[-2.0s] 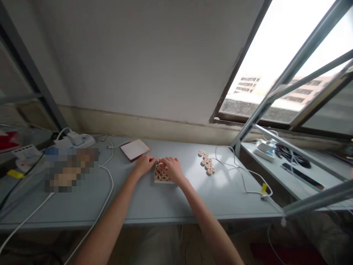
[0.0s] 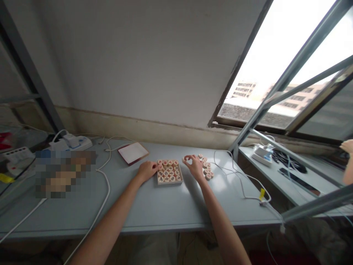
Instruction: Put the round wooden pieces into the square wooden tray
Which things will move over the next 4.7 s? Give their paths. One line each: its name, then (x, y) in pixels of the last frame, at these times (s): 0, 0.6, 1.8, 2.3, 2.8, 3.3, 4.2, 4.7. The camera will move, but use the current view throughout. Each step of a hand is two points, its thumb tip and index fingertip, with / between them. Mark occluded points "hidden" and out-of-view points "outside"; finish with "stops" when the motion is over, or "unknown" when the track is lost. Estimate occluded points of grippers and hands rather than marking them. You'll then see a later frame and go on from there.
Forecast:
round wooden chess piece: (184, 160) (169, 165) hidden hidden hidden hidden hidden hidden
round wooden chess piece: hidden (198, 164) (190, 167) (174, 166) (174, 165) hidden hidden hidden
round wooden chess piece: hidden (204, 165) (204, 165) (204, 165) (204, 165) (202, 165) (178, 164) (175, 164)
right hand: (184, 160)/(184, 159) (167, 169)/(169, 168) (192, 166)/(193, 167) (174, 167)/(173, 166) (174, 167)/(174, 169) (203, 165)/(204, 160) (178, 167)/(178, 163) (198, 156)/(200, 151)

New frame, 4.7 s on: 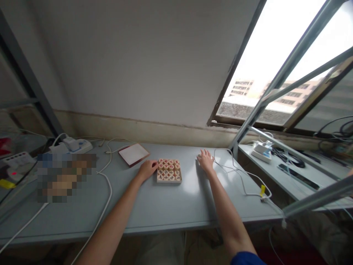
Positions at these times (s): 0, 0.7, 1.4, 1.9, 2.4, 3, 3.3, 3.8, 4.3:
round wooden chess piece: (199, 156) (191, 166) (176, 164) hidden hidden hidden hidden hidden hidden
round wooden chess piece: (205, 158) (205, 158) (205, 158) (183, 167) (170, 171) hidden hidden hidden hidden
round wooden chess piece: (199, 176) (199, 176) (199, 176) (199, 176) (199, 176) (196, 176) (186, 172) (175, 172) hidden
left hand: (158, 165)/(157, 169) (157, 161)/(154, 168) (161, 168)/(156, 173) (161, 169)/(156, 173) (162, 167)/(157, 172) (162, 168)/(157, 173) (161, 168)/(157, 172) (164, 170)/(157, 173) (161, 167)/(157, 171)
right hand: (199, 156)/(200, 150) (193, 167)/(189, 164) (177, 166)/(176, 163) (183, 169)/(181, 165) (169, 173)/(169, 171) (198, 176)/(197, 176) (186, 172)/(187, 171) (174, 174)/(175, 172) (203, 180)/(201, 178)

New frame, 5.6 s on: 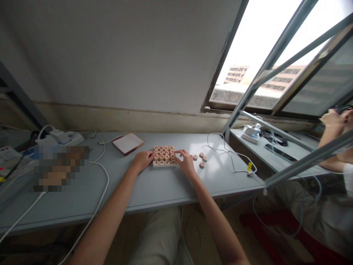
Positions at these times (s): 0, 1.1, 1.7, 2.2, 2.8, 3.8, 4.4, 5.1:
round wooden chess piece: (195, 157) (169, 158) hidden hidden hidden hidden hidden hidden
round wooden chess piece: (202, 165) (202, 165) (183, 164) (162, 161) (162, 161) hidden hidden hidden
round wooden chess piece: (201, 155) (201, 155) (201, 155) (201, 155) (201, 155) (201, 155) (201, 155) (183, 155)
left hand: (156, 153)/(153, 157) (159, 158)/(151, 166) (159, 160)/(151, 166) (159, 158)/(151, 165) (159, 159)/(151, 165) (161, 159)/(151, 165) (160, 157)/(151, 165) (158, 153)/(152, 162)
right hand: (176, 157)/(175, 153) (170, 162)/(167, 157) (183, 163)/(183, 161) (162, 162)/(160, 159) (162, 162)/(162, 159) (167, 171)/(164, 161) (170, 169)/(168, 164) (184, 155)/(184, 153)

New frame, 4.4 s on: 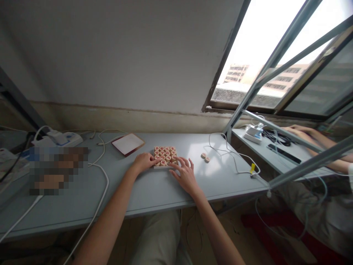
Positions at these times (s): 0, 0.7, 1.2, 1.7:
round wooden chess piece: (204, 156) (185, 156) (169, 162) (168, 162)
right hand: (171, 171)/(169, 166) (186, 157)/(185, 155) (170, 164)/(170, 161) (170, 164)/(169, 161)

